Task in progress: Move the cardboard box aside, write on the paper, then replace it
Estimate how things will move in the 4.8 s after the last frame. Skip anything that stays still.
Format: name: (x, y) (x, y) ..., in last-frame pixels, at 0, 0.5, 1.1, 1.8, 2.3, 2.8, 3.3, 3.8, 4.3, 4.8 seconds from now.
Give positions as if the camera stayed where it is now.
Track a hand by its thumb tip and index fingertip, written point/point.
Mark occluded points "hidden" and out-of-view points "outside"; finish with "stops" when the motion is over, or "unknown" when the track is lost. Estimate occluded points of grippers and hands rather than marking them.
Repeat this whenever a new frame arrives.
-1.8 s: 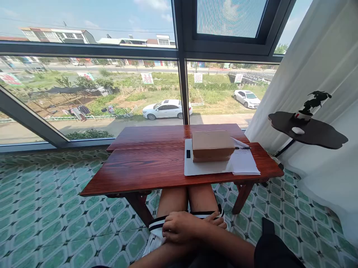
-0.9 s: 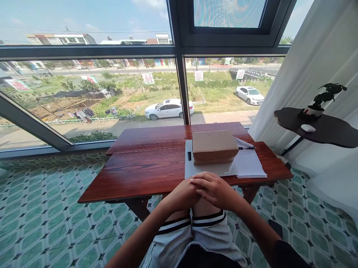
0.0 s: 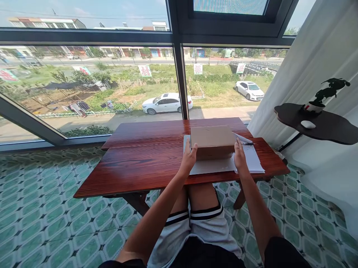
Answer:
brown cardboard box: (213, 141) (213, 140) (191, 135) (161, 141) (156, 145) (157, 148) (158, 148) (156, 149) (152, 151) (152, 151)
left hand: (196, 143)/(189, 136) (194, 144)/(191, 135) (170, 141)/(167, 132) (135, 151)/(133, 141) (128, 156)/(128, 146) (130, 158)/(129, 149) (130, 160)/(130, 151) (130, 159)/(120, 149) (163, 154)/(167, 138) (217, 164)/(229, 154)
right hand: (236, 143)/(235, 139) (235, 144)/(232, 140) (215, 139)/(213, 134) (183, 141)/(183, 137) (176, 145)/(176, 140) (175, 147)/(177, 141) (175, 147)/(177, 142) (177, 145)/(180, 140) (198, 135)/(196, 132) (223, 135)/(219, 141)

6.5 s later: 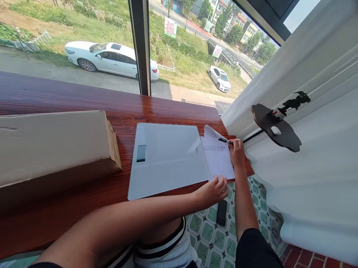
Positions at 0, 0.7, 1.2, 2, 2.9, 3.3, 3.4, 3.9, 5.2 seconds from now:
black and clear pen: (227, 141) (244, 151) (243, 150) (242, 150) (243, 150) (240, 153) (232, 149) (218, 141) (217, 143)
left hand: (221, 195)/(227, 187) (218, 195)/(225, 187) (218, 195)/(225, 186) (219, 195)/(225, 187) (218, 195)/(225, 186) (218, 195)/(225, 187) (218, 194)/(225, 186) (217, 194)/(224, 186) (182, 233)/(195, 222)
right hand: (229, 143)/(229, 142) (229, 145)/(231, 152) (228, 144)/(230, 151) (228, 144)/(230, 151) (229, 145)/(230, 151) (231, 143)/(232, 143) (230, 144)/(232, 141) (228, 144)/(228, 140) (227, 144)/(223, 140)

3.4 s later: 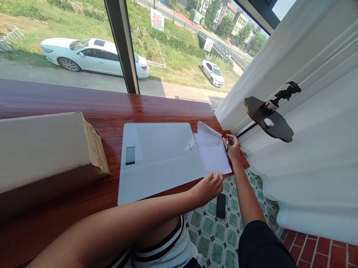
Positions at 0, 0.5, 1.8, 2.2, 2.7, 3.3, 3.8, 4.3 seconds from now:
black and clear pen: (227, 144) (213, 137) stops
left hand: (215, 190)/(221, 182) (214, 190)/(221, 182) (179, 233)/(192, 220) (125, 248)/(141, 231) outside/(113, 255) outside unknown
right hand: (224, 139)/(226, 136) (222, 139)/(222, 135) (221, 139)/(218, 136) (223, 139)/(220, 136) (225, 138)/(221, 137) (210, 128)/(205, 123) (109, 147)/(122, 128) (87, 155)/(95, 138)

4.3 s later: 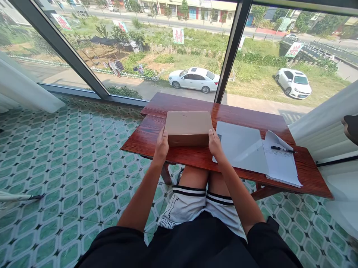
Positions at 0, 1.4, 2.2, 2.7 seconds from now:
brown cardboard box: (189, 127) (214, 123) (249, 132) (250, 136)
right hand: (210, 129)/(208, 124) (243, 129)/(233, 125) (278, 142)/(266, 140) (278, 145)/(268, 146)

